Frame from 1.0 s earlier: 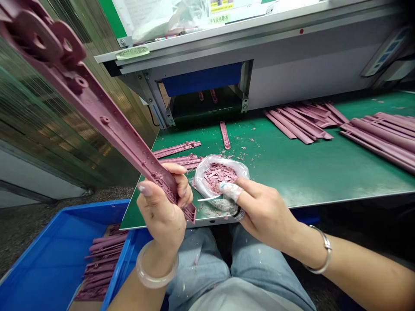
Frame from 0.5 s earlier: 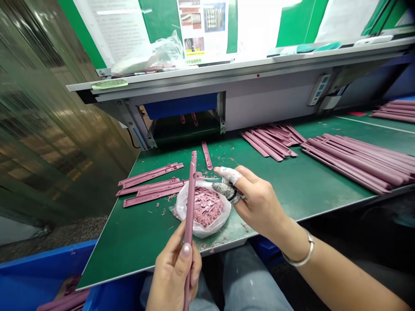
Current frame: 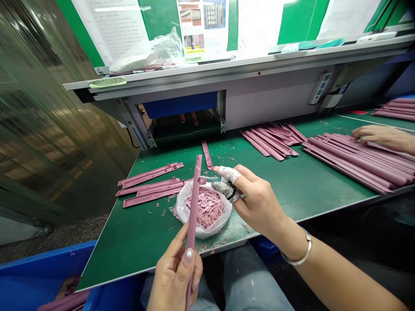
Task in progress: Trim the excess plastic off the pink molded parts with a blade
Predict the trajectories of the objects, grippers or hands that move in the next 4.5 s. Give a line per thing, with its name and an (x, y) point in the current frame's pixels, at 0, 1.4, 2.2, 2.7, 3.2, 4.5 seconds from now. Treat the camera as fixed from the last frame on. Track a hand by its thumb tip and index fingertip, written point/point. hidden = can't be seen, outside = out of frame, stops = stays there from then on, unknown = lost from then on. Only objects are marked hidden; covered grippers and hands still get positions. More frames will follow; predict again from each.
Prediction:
long pink molded plastic part: (192, 228) (190, 238) (181, 231) (181, 184) (156, 209) (189, 263)
small trimming blade: (217, 180) (227, 159) (198, 213) (216, 221) (215, 228) (209, 207)
left hand: (193, 239)/(191, 217) (181, 250)/(204, 240) (186, 204)/(193, 205) (182, 202)/(181, 181) (182, 231)/(199, 217) (199, 208)/(206, 223)
right hand: (235, 188)/(215, 168) (234, 169)/(220, 161) (191, 221)/(196, 221) (195, 243)/(204, 236) (230, 235)/(223, 237) (208, 215)/(210, 221)

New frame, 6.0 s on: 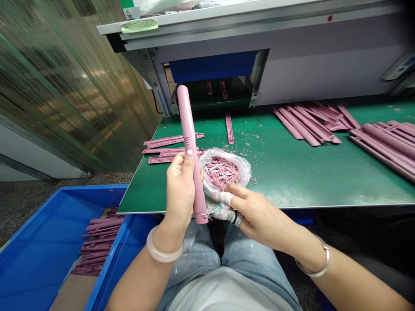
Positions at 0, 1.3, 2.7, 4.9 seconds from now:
long pink molded plastic part: (192, 157) (204, 169) (159, 199) (294, 120)
small trimming blade: (217, 210) (220, 212) (230, 188) (268, 118)
left hand: (196, 151)/(198, 165) (211, 158)/(211, 170) (212, 191)/(221, 182) unknown
right hand: (244, 213)/(217, 206) (249, 211)/(219, 204) (237, 192)/(237, 198) (265, 123)/(267, 119)

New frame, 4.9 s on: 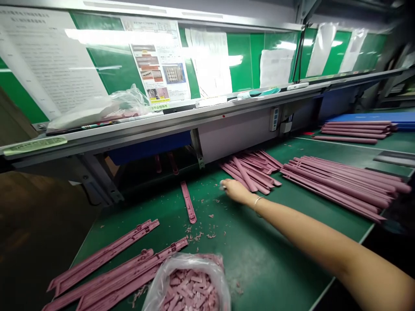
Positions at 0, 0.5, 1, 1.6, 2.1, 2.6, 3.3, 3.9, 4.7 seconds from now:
long pink molded plastic part: (188, 201) (184, 209) outside outside hidden hidden outside outside outside
small trimming blade: (224, 186) (189, 204) (213, 247) outside outside outside outside outside outside
right hand: (223, 192)/(223, 186) (180, 210)/(185, 213) unknown

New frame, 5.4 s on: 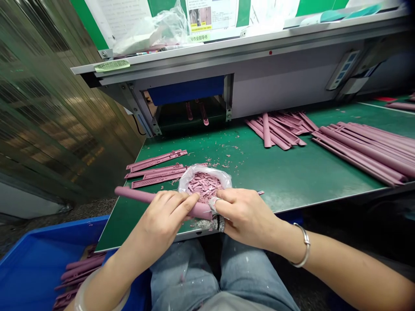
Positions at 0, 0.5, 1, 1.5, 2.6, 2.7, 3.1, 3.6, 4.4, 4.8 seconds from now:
long pink molded plastic part: (163, 201) (186, 246) (184, 236) (176, 196) (150, 202) (150, 201) (152, 204) (175, 253) (173, 249) (171, 249)
small trimming blade: (217, 207) (216, 199) (206, 202) (194, 241) (206, 208) (206, 208) (209, 209) (209, 208) (216, 201) (209, 210)
left hand: (187, 214)/(200, 199) (200, 209)/(211, 197) (194, 184)/(203, 191) (167, 149)/(177, 153) (181, 210)/(194, 199) (181, 210)/(194, 199) (184, 212)/(198, 199) (204, 222)/(207, 210) (198, 213)/(197, 197) (197, 215)/(196, 198)
right hand: (226, 212)/(221, 218) (220, 204)/(221, 208) (203, 208)/(203, 210) (197, 249)/(193, 249) (216, 209)/(207, 214) (217, 209)/(207, 212) (220, 211)/(215, 217) (222, 208)/(214, 215) (227, 210)/(215, 209) (230, 217)/(205, 210)

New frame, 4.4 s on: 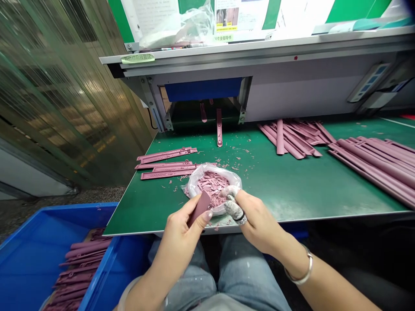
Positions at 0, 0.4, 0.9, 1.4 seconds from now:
long pink molded plastic part: (185, 240) (183, 240) (184, 247) (186, 249)
small trimming blade: (228, 200) (221, 208) stops
left hand: (212, 209)/(209, 194) (211, 211)/(209, 194) (194, 201)/(206, 215) (199, 204)/(208, 221)
right hand: (239, 210)/(227, 208) (241, 217)/(217, 208) (240, 215)/(224, 215) (239, 217)/(231, 219)

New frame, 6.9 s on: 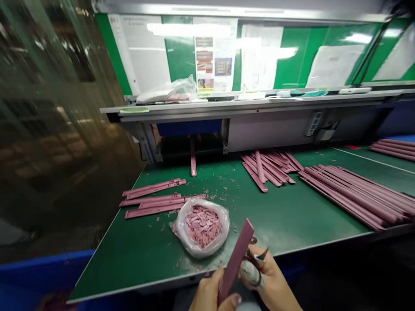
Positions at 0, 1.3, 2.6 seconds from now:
long pink molded plastic part: (228, 278) (83, 242) (190, 258)
small trimming blade: (259, 257) (196, 275) (219, 192)
left hand: (243, 293)/(238, 273) (110, 284)/(157, 229) (190, 241)/(200, 236)
right hand: (242, 258)/(238, 270) (214, 281)/(205, 284) (213, 196)/(219, 194)

